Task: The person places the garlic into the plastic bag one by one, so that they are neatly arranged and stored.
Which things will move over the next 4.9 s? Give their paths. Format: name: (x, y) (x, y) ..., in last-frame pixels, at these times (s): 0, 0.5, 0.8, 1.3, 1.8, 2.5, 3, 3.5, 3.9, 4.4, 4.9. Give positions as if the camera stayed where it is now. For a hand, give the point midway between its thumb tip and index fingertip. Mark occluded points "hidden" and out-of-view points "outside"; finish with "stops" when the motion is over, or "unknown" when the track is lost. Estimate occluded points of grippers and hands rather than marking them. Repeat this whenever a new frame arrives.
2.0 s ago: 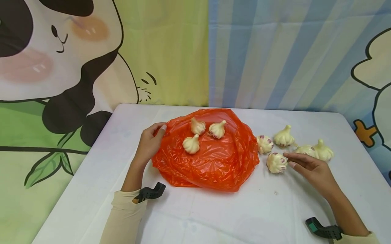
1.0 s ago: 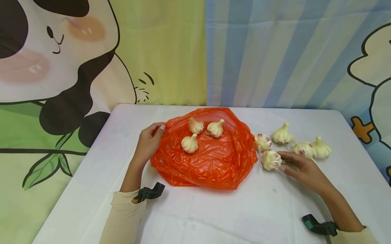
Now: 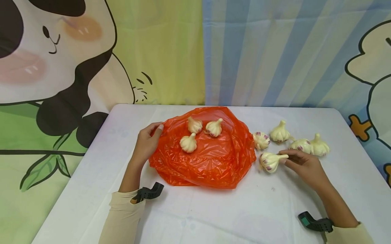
garlic bulb: (269, 162) (271, 162) (269, 157) (262, 152) (251, 145) (230, 137) (217, 136) (207, 138) stops
right hand: (281, 158) (281, 153) (278, 147) (271, 141) (257, 134) (234, 126) (219, 125) (206, 128) (203, 129) (206, 127) (212, 123)

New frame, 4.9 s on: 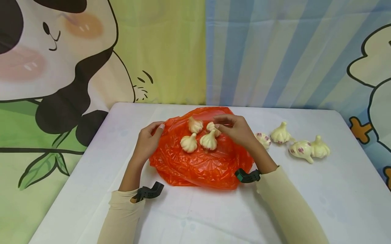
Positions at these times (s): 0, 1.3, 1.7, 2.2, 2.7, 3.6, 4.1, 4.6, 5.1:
garlic bulb: (263, 140) (263, 140) (263, 140) (261, 142) (261, 142) (260, 142) (262, 135) (263, 130) (252, 129)
right hand: (213, 123) (254, 117) (263, 124) (260, 131) (259, 131) (256, 138) (261, 130) (264, 126) (253, 124)

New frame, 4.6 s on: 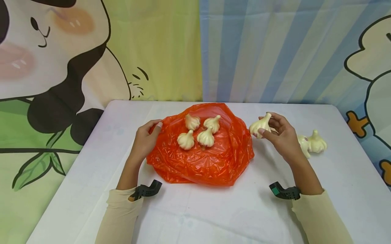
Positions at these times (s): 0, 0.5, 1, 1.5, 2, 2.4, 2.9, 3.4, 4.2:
garlic bulb: (260, 127) (248, 126) (238, 122) (223, 128) (224, 133) stops
right hand: (261, 122) (250, 121) (240, 118) (224, 124) (224, 128) (223, 130) (223, 126) (225, 125) (250, 119)

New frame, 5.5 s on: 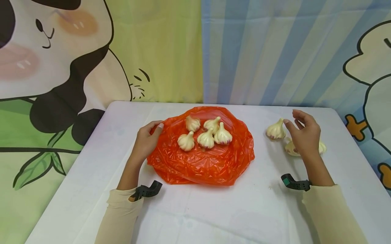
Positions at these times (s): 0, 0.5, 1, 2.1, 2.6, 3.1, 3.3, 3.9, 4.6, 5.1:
garlic bulb: (276, 131) (276, 131) (271, 131) (272, 121) (255, 122) (242, 117) (235, 119) (216, 132) (199, 145) (191, 153)
right hand: (290, 116) (283, 116) (276, 120) (279, 109) (261, 110) (248, 105) (241, 107) (218, 122) (198, 136) (187, 146)

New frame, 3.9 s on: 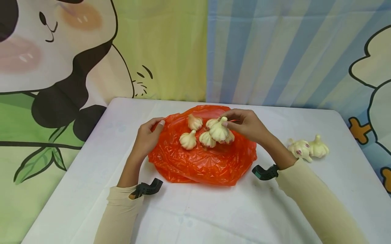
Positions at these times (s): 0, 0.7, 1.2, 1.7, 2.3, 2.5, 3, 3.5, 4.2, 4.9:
garlic bulb: (219, 131) (202, 145) (193, 152) (187, 157) stops
right hand: (221, 122) (201, 136) (189, 145) (182, 151) (187, 146) (192, 144) (203, 144) (218, 143) (240, 146) (275, 151)

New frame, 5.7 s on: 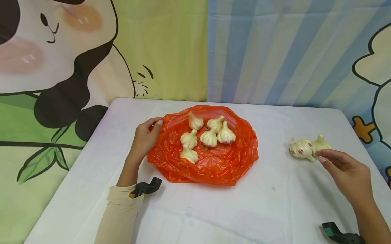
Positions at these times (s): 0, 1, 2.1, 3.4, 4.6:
garlic bulb: (302, 148) (300, 148) (287, 140) (280, 141) (271, 139)
right hand: (321, 155) (312, 159) (297, 147) (293, 141) (286, 135)

